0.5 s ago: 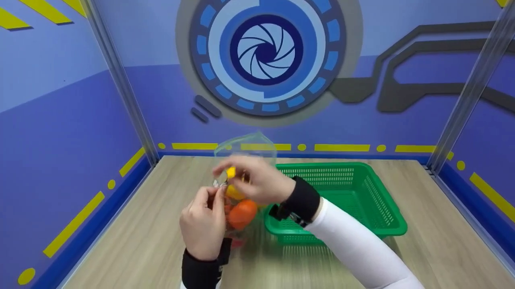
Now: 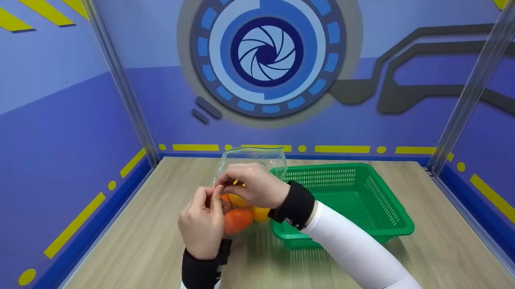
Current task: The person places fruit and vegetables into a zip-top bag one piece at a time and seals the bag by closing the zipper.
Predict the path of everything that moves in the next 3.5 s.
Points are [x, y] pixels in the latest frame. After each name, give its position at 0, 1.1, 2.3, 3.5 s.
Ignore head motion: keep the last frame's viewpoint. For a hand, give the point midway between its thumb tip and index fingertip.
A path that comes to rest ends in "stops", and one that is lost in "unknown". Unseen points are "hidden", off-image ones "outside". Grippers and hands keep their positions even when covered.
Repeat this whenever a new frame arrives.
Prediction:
clear zip-top bag of fruit and vegetables: [248, 195] [243, 195] [248, 196] [228, 181]
left hand: [222, 195] [215, 191] [236, 184] [198, 161]
right hand: [223, 193] [267, 151] [257, 142] [267, 163]

